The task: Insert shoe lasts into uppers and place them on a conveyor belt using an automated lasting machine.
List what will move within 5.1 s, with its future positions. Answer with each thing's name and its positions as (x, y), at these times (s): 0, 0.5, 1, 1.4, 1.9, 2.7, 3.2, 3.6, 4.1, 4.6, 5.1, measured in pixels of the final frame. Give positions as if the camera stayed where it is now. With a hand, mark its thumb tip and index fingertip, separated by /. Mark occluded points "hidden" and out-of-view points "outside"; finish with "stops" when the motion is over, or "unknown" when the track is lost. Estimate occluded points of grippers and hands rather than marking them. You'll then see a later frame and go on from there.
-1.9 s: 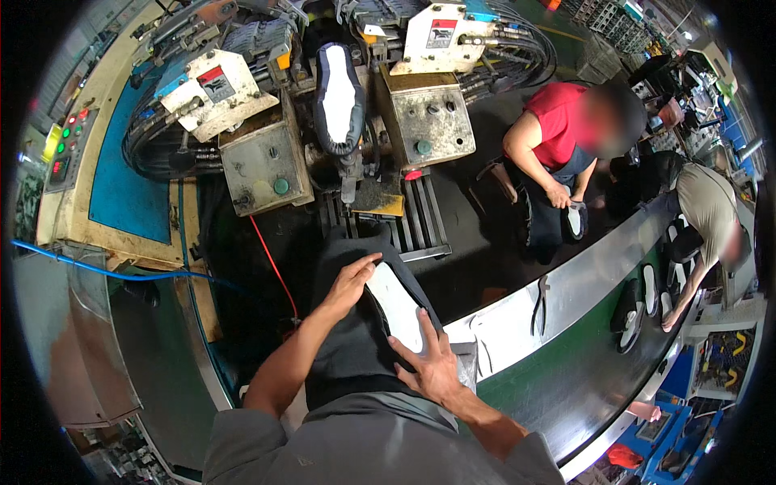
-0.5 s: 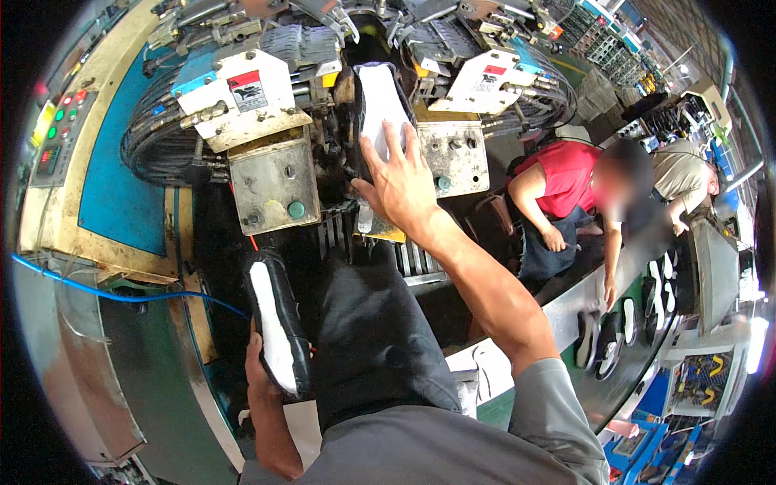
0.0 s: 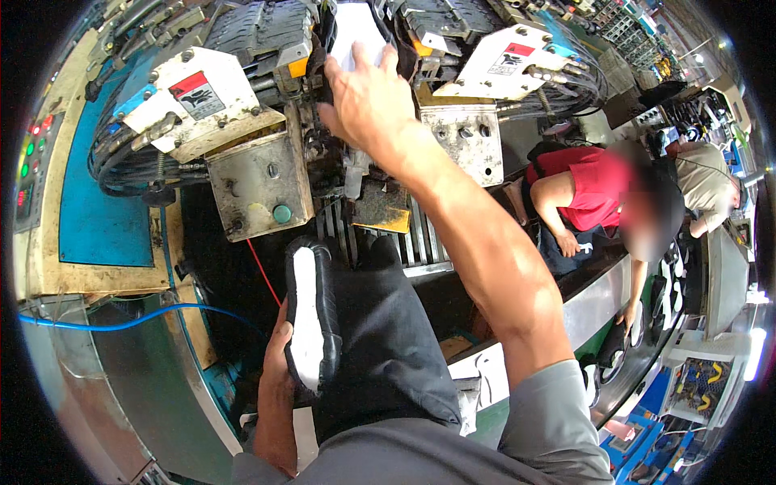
black lasted shoe with white insole: (310, 318) (319, 288) (352, 338) (322, 384) (192, 401) hidden hidden hidden hidden (147, 360) (147, 360)
black lasted shoe with white insole: (359, 51) (355, 23) (363, 88) (374, 158) (388, 255) stops
black lasted shoe with white insole: hidden (586, 379) (586, 379) (586, 379) (586, 379) (586, 379) (577, 379) (561, 400) (515, 402) (400, 387) (392, 397)
left hand: (287, 324)/(297, 293) (296, 304)/(305, 267) (342, 360)/(325, 291) (324, 388)/(290, 344) (196, 383)/(175, 378) (425, 346)/(434, 333) (300, 321)/(294, 305) (379, 324)/(383, 314) (521, 372)/(518, 343) (370, 349)/(378, 319) (364, 347)/(368, 332)
right hand: (326, 109)/(336, 61) (315, 73)/(332, 42) (376, 252)/(358, 229) (355, 362)/(333, 345) (334, 410)/(327, 392) (517, 443)/(524, 444) (568, 394)/(587, 375) (550, 398)/(570, 397) (499, 402)/(511, 390) (397, 395)/(417, 355) (389, 404)/(409, 362)

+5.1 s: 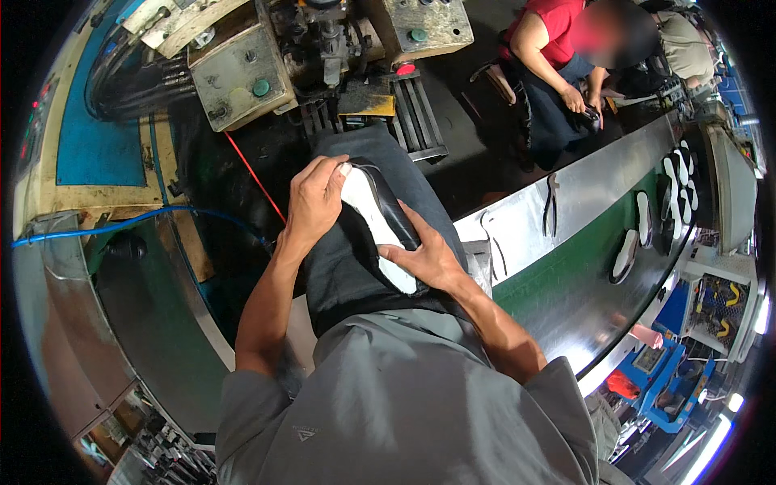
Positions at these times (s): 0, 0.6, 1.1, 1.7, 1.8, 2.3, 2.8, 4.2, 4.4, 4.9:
black lasted shoe with white insole: (334, 14) (334, 14) (334, 14) (334, 14) (334, 14) (334, 14) (334, 14) (195, 138) (224, 138) (266, 78)
black lasted shoe with white insole: (380, 227) (390, 236) (399, 233) (404, 226) (399, 233) (402, 198) (410, 188) outside outside outside
left hand: (343, 174)/(346, 158) (361, 183)/(371, 166) (374, 183)/(388, 166) (416, 281)/(399, 177) (403, 277)/(405, 193) (377, 143)/(377, 121) (376, 146)/(375, 137) (197, 229)/(214, 156) (228, 221)/(231, 155) (257, 145)/(259, 110)
right hand: (383, 253)/(400, 205) (365, 222)/(378, 167) (388, 212)/(402, 180) (397, 249)/(423, 193) (397, 247)/(421, 197) (398, 248)/(428, 179) (407, 261)/(396, 224) (313, 17)/outside (305, 38)/outside outside

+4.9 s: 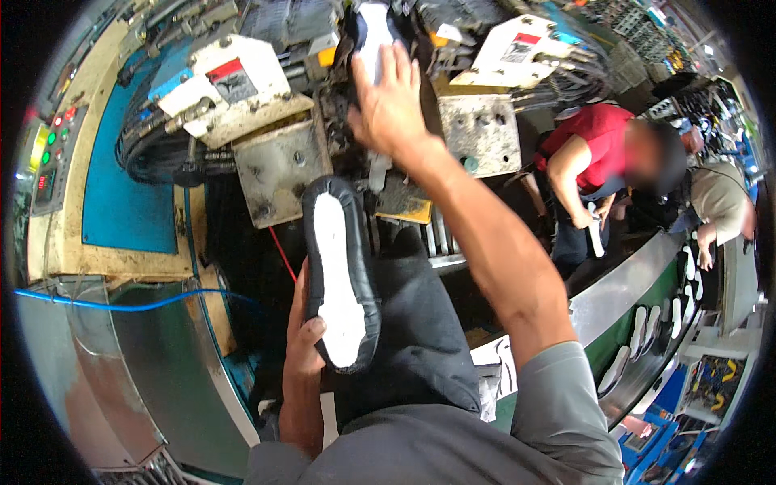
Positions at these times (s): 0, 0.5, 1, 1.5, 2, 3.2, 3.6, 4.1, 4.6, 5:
black lasted shoe with white insole: (339, 274) (356, 241) (358, 271) (371, 311) (172, 326) (151, 297) stops
black lasted shoe with white insole: (377, 51) hidden hidden hidden (371, 176) stops
black lasted shoe with white insole: hidden hidden hidden hidden hidden (296, 476) (281, 484) (315, 406) (399, 378) (399, 370)
left hand: (325, 325)/(315, 255) (350, 299)/(323, 226) (360, 312)/(328, 254) (379, 357)/(337, 304) (200, 342)/(171, 337) (283, 478)/(278, 476) (275, 478)/(267, 470) (306, 392)/(323, 377) (362, 359)/(394, 349) (359, 349)/(380, 330)
right hand: (354, 109)/(359, 55) (343, 84)/(359, 40) (392, 298)/(370, 287) (375, 318)/(377, 282) (412, 328)/(408, 318) (416, 275)/(411, 268) (411, 277)/(407, 267) (350, 343)/(332, 321) (436, 316)/(400, 295) (421, 322)/(386, 298)

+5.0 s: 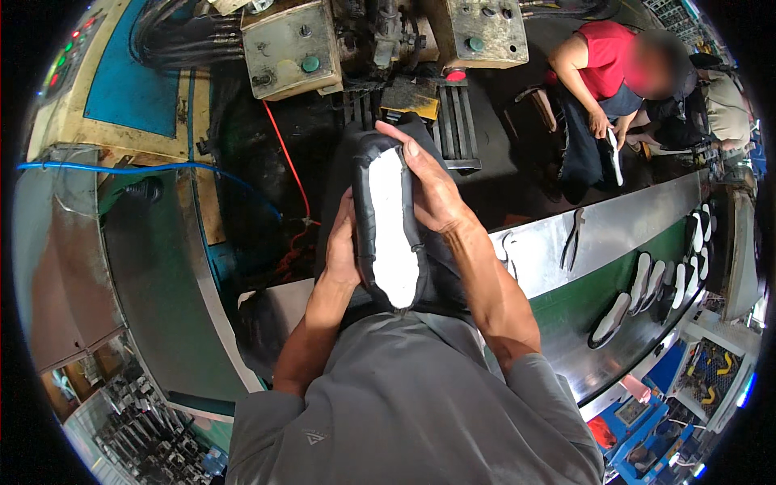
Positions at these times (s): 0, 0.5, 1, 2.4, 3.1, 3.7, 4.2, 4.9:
black lasted shoe with white insole: (388, 223) (399, 228) (420, 220) (419, 211) (215, 231) (141, 240) (155, 218) (155, 218)
left hand: (345, 200)/(371, 184) (368, 164)/(387, 150) (380, 166)/(401, 151) (389, 256)/(398, 210) (236, 241)/(238, 230) (186, 248)/(177, 231) (303, 193)/(302, 172) (402, 198)/(416, 186)
right hand: (414, 138)/(377, 128) (379, 172)/(367, 152) (388, 176)/(385, 149) (430, 156)/(425, 124) (408, 136)/(401, 134) (519, 211)/(518, 208) (505, 353)/(501, 368) (582, 324)/(592, 335)

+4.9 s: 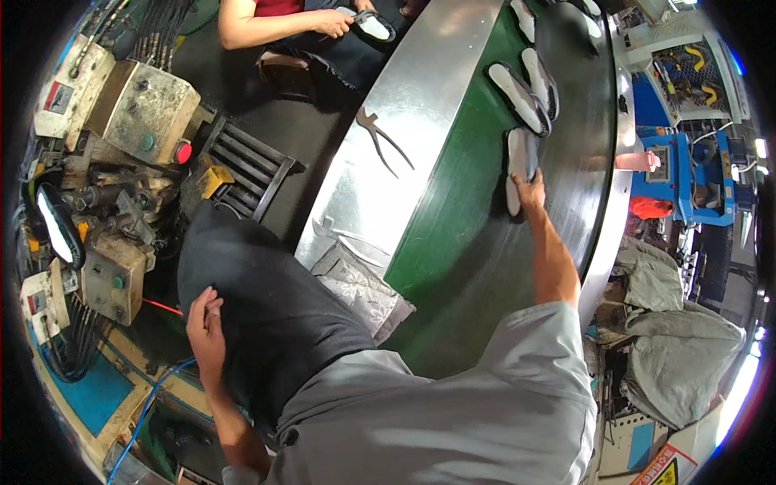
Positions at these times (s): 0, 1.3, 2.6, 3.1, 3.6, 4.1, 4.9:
black lasted shoe with white insole: (521, 172) (163, 350) (189, 317) (174, 303) (185, 300) (193, 318) (187, 317)
left hand: (213, 303)/(212, 285) (147, 285)/(147, 274) (175, 273)/(170, 250) (206, 293)/(208, 271) (173, 253)/(174, 238) (166, 274)/(169, 251) (181, 263)/(180, 243)
right hand: (515, 178)/(541, 173) (161, 287)/(151, 263) (186, 288)/(190, 243) (255, 328)/(213, 304) (259, 326)/(222, 319) (195, 264)/(198, 223) (189, 274)/(187, 239)

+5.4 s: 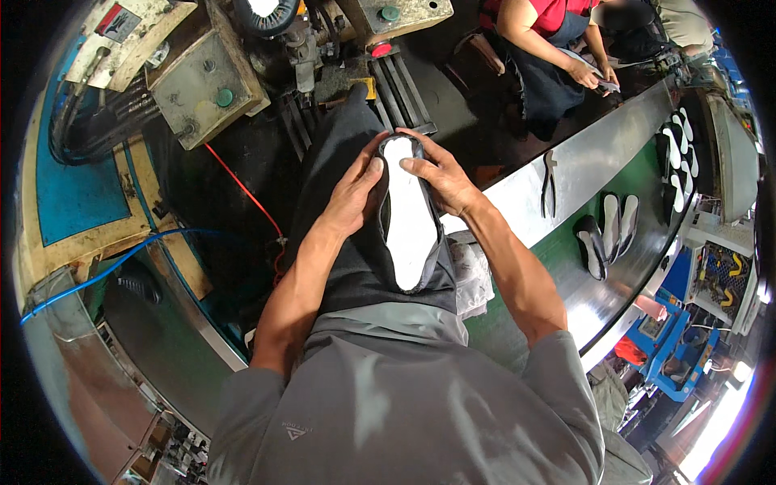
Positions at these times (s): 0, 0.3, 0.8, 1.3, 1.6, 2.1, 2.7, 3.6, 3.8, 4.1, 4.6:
black lasted shoe with white insole: (266, 12) (266, 12) (266, 12) (266, 12) (266, 12) (266, 12) (138, 133) (241, 239) (241, 204) (247, 170) (241, 134)
black lasted shoe with white insole: (406, 213) (401, 215) (388, 191) (392, 190) (401, 178) (430, 97) outside outside outside outside outside
left hand: (379, 158)/(386, 136) (383, 164)/(383, 139) (371, 226)/(369, 183) (352, 132)/(353, 123) (358, 127)/(358, 128) (233, 20)/(252, 18) (137, 170)/(190, 120) (230, 254)/(246, 226) (232, 224)/(245, 201) (235, 192)/(247, 173) (227, 174)/(239, 135)
right hand: (402, 162)/(397, 135) (391, 164)/(392, 137) (397, 272)/(382, 219) (396, 267)/(377, 223) (405, 251)/(388, 213) (427, 187)/(427, 137) (265, 14)/outside (246, 17)/outside outside outside outside

